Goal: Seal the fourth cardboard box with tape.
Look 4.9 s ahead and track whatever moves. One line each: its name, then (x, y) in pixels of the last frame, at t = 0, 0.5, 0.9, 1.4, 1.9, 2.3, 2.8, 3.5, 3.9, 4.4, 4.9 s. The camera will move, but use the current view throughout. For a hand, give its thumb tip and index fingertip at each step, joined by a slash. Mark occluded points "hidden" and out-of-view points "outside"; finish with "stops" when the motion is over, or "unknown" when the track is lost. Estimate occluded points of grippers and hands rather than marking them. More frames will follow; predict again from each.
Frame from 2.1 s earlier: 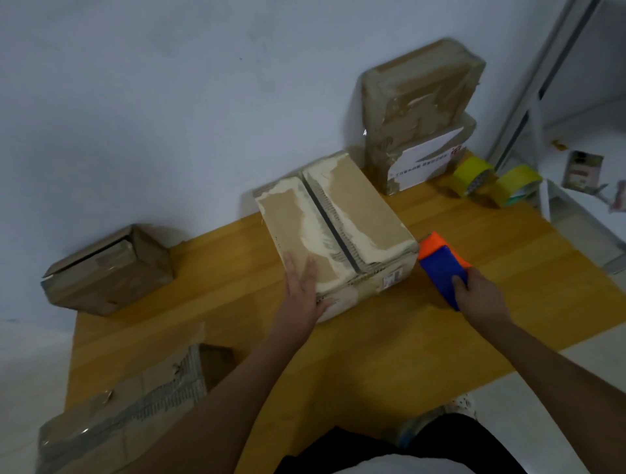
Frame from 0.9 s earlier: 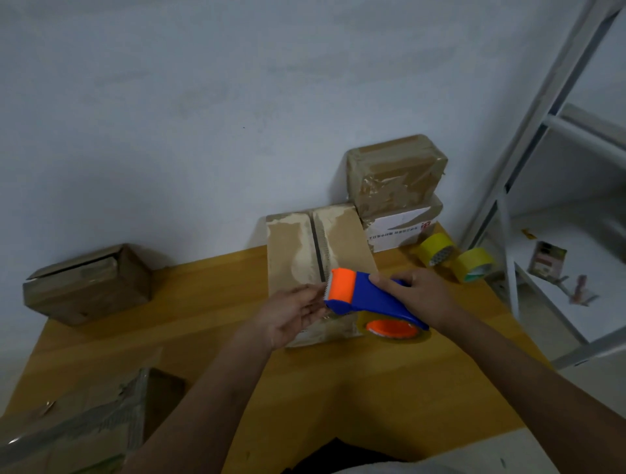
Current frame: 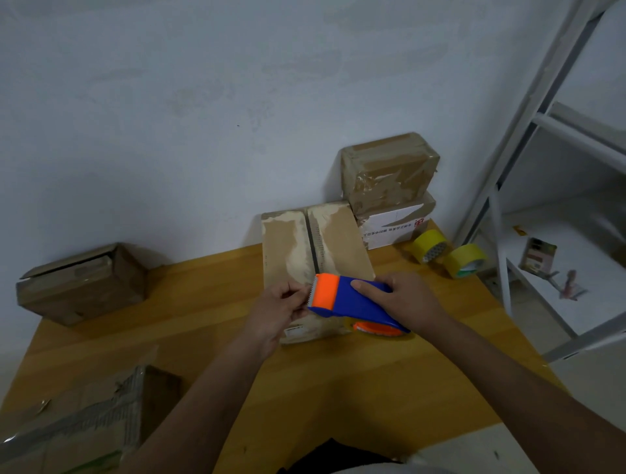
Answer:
blue and orange tape dispenser: (359, 303) (362, 311) (402, 308) (399, 308) (398, 303) (392, 307) (420, 298) stops
left hand: (307, 289)/(313, 294) (306, 295)/(311, 299) (250, 296)/(253, 301) (251, 310)/(249, 321) (254, 312)/(255, 320) (242, 306)/(241, 315) (259, 311)/(253, 321) (269, 311)/(254, 320) (270, 312)/(247, 319) (330, 319)/(328, 295) (322, 327)/(326, 304)
right hand: (354, 281)/(377, 303) (357, 291)/(376, 308) (389, 289)/(421, 303) (384, 289)/(418, 301) (382, 284)/(414, 296) (382, 291)/(412, 303) (409, 283)/(443, 294) (406, 279)/(435, 290) stops

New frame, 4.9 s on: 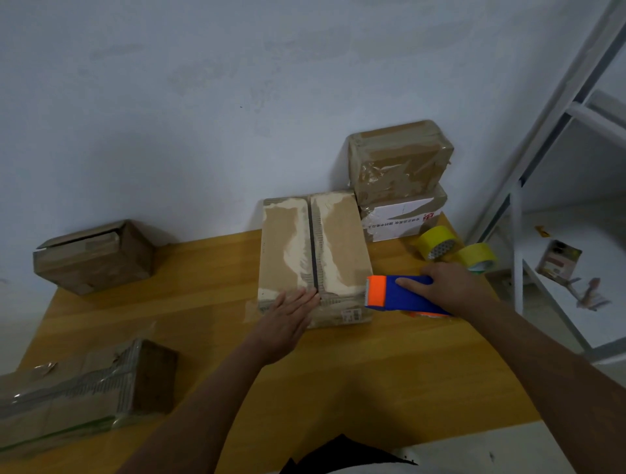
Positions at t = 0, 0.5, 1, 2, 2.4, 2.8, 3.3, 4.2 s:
blue and orange tape dispenser: (409, 295) (409, 291) (441, 291) (442, 294) (443, 295) (441, 295) (433, 292) (433, 307)
left hand: (310, 317)/(319, 294) (343, 310)/(349, 288) (345, 309)/(350, 288) (347, 311)/(353, 289) (370, 310)/(376, 289) stops
right hand: (398, 279)/(432, 291) (397, 276)/(427, 290) (426, 278)/(456, 290) (429, 281)/(457, 293) (433, 282)/(460, 295) (428, 281)/(457, 296) (425, 280)/(453, 296) (435, 303)/(448, 303)

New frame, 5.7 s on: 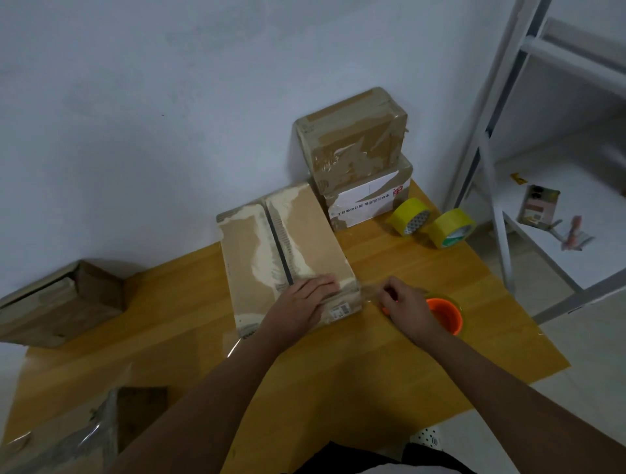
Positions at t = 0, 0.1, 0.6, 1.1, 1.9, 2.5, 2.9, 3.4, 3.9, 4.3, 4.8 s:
left hand: (324, 304)/(337, 285) (323, 304)/(336, 281) (348, 294)/(344, 268) (349, 293)/(347, 261) (347, 293)/(346, 261) (342, 270)/(341, 249) (209, 318)/(221, 318) (228, 337)/(229, 343) (229, 339)/(230, 345) (233, 333)/(237, 338) (241, 323)/(242, 317)
right hand: (378, 289)/(380, 298) (377, 287)/(379, 296) (370, 277)/(370, 287) (363, 272)/(364, 281) (357, 291)/(362, 278) (358, 283)/(366, 274) (284, 314)/(286, 314) (257, 330)/(272, 311) stops

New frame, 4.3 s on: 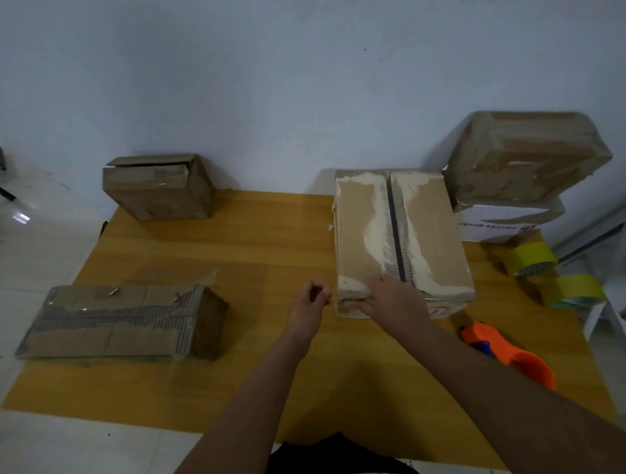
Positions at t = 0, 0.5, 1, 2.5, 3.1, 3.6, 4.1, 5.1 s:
cardboard box with torn, pale-patched flaps: (400, 242) (400, 242) (400, 242) (344, 262) (357, 259) (346, 251) (362, 259) (383, 236)
left hand: (327, 288)/(328, 294) (332, 282)/(331, 277) (339, 314)/(331, 309) (373, 279)/(359, 244) (306, 295)/(361, 287) (355, 288)/(312, 274) (329, 285)/(303, 243) (378, 288)/(354, 237)
right hand: (353, 298)/(368, 285) (355, 296)/(367, 283) (351, 298)/(369, 284) (419, 304)/(411, 303) (440, 294)/(444, 283) (427, 297)/(419, 294) (436, 294)/(444, 284) (416, 288)/(447, 270)

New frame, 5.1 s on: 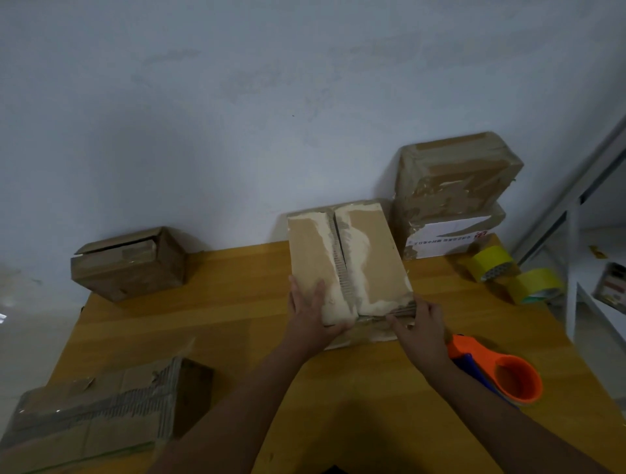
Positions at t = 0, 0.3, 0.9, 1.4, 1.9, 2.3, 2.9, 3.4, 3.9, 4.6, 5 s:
blue and orange tape dispenser: (494, 369) (494, 369) (483, 363) (489, 365) (475, 342) (441, 346) (414, 348) (431, 333) (430, 319) (477, 300) (478, 295)
left hand: (351, 324)/(320, 279) (352, 310)/(321, 270) (379, 333)/(393, 318) (387, 371)/(398, 365) (412, 346)/(417, 342) (389, 313)/(407, 332) (361, 328)/(372, 331) (285, 291)/(291, 300) (288, 302)/(292, 310) (278, 298)/(282, 306) (288, 306)/(287, 320)
right hand: (387, 316)/(413, 293) (388, 303)/(411, 280) (476, 360)/(481, 349) (491, 390)/(492, 350) (504, 327)/(504, 342) (464, 332)/(473, 350) (428, 331)/(422, 335) (434, 314)/(428, 315) (430, 300)/(430, 301) (479, 282)/(476, 278) (477, 278)/(476, 275)

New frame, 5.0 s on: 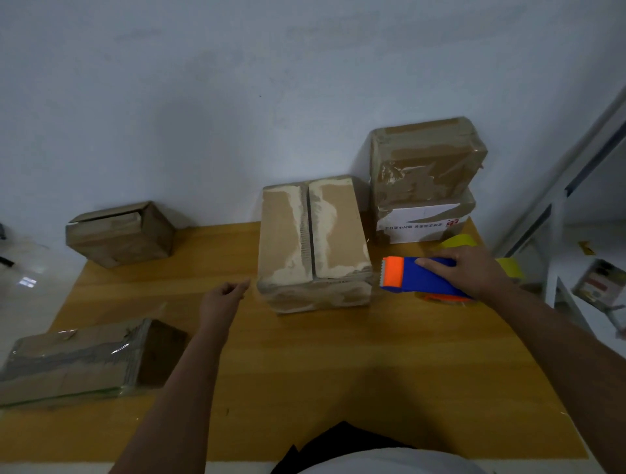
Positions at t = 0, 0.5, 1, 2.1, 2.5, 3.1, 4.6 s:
left hand: (247, 278)/(246, 291) (265, 282)/(251, 292) (264, 282)/(252, 294) (321, 295)/(324, 274) (343, 295)/(349, 271) (362, 290)/(368, 267) (366, 290)/(372, 271)
right hand: (419, 260)/(424, 258) (418, 256)/(421, 255) (418, 255)/(420, 255) (415, 255)/(419, 255) (418, 257)/(421, 255) (420, 256)/(420, 255) (433, 265)/(448, 277)

